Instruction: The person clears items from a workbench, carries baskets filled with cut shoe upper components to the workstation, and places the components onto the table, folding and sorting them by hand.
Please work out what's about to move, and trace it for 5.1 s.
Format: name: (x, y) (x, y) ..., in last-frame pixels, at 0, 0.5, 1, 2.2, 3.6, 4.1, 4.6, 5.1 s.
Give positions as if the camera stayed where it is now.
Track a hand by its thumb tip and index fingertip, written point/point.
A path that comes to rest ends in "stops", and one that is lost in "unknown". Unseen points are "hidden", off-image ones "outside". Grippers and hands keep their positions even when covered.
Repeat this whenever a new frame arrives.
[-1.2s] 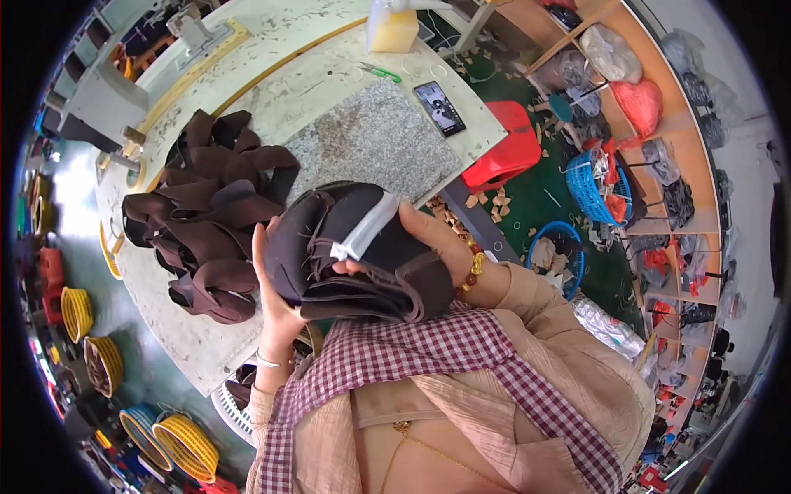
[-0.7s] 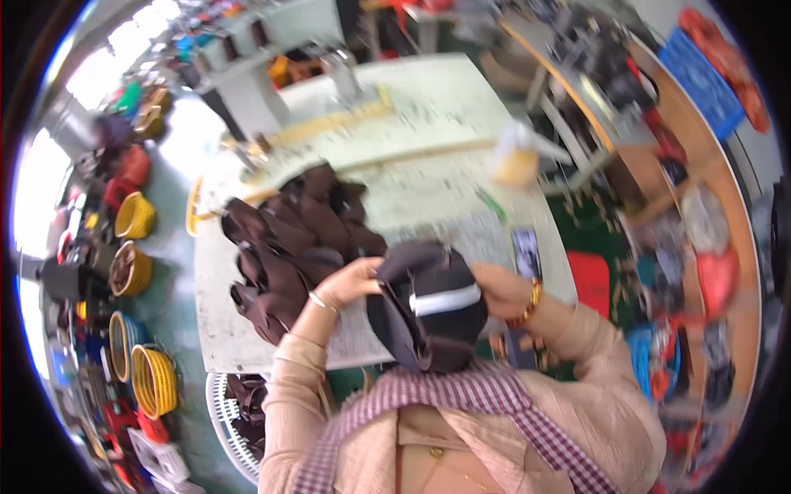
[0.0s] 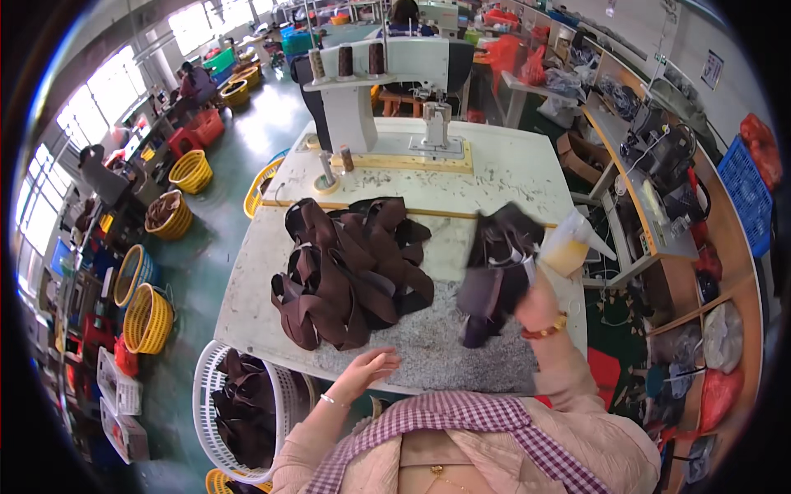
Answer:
stack of dark shoe uppers with white tape: (499, 269) (460, 276) (508, 212) (437, 235) stops
pile of brown shoe uppers: (350, 269) (350, 269) (350, 269) (333, 261) (258, 278) stops
brown shoe uppers with black lining: hidden hidden hidden (284, 322) (232, 370) (222, 362) (210, 376) (181, 327)
brown shoe upper piece: hidden hidden hidden hidden hidden (281, 288) (238, 297) (195, 346)
left hand: (385, 354)/(390, 348) (406, 272)/(443, 271) (461, 223)/(452, 208) (263, 315)/(276, 314) (223, 369)/(232, 351) (220, 371)/(224, 365) (196, 358)/(204, 358) (185, 317)/(201, 324)
right hand: (518, 251)/(502, 246) (507, 288)/(483, 284) (520, 243)/(511, 243) (303, 303)/(296, 282) (263, 275)/(270, 266) (274, 265)/(275, 247) (234, 273)/(237, 266) (189, 333)/(177, 332)

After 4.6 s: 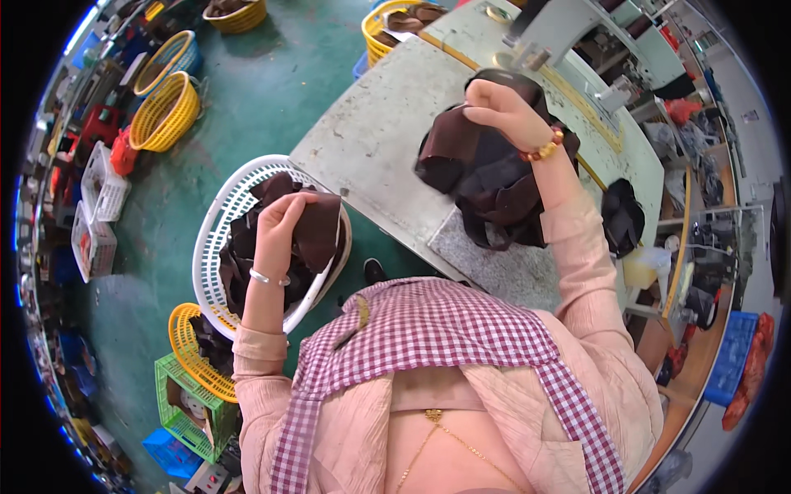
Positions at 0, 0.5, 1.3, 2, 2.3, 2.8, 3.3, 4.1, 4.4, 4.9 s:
brown shoe uppers with black lining: (316, 232) (304, 142) (392, 227) (327, 197) (303, 191) (377, 244) (317, 243) (311, 229) (334, 240) (294, 225)
brown shoe upper piece: (450, 148) (379, 203) (394, 230) hidden hidden hidden hidden hidden hidden hidden
brown shoe upper piece: hidden hidden (506, 161) (500, 171) (482, 243) (368, 260) hidden hidden hidden hidden
left hand: (302, 199)/(315, 200) (326, 131)/(346, 151) (378, 192)/(387, 185) (307, 183)/(310, 176) (324, 148)/(320, 144) (357, 215)/(370, 202) (329, 233)/(325, 239) (302, 217)/(299, 204) (317, 215)/(317, 205) (307, 213)/(286, 191)
right hand: (468, 117)/(476, 112) (374, 174)/(340, 161) (372, 183)/(373, 177) (519, 202)/(529, 187) (464, 190)/(459, 186) (327, 167)/(337, 165) (342, 192)/(337, 191) (336, 195)/(328, 189) (343, 181)/(336, 185) (354, 215)/(352, 168)

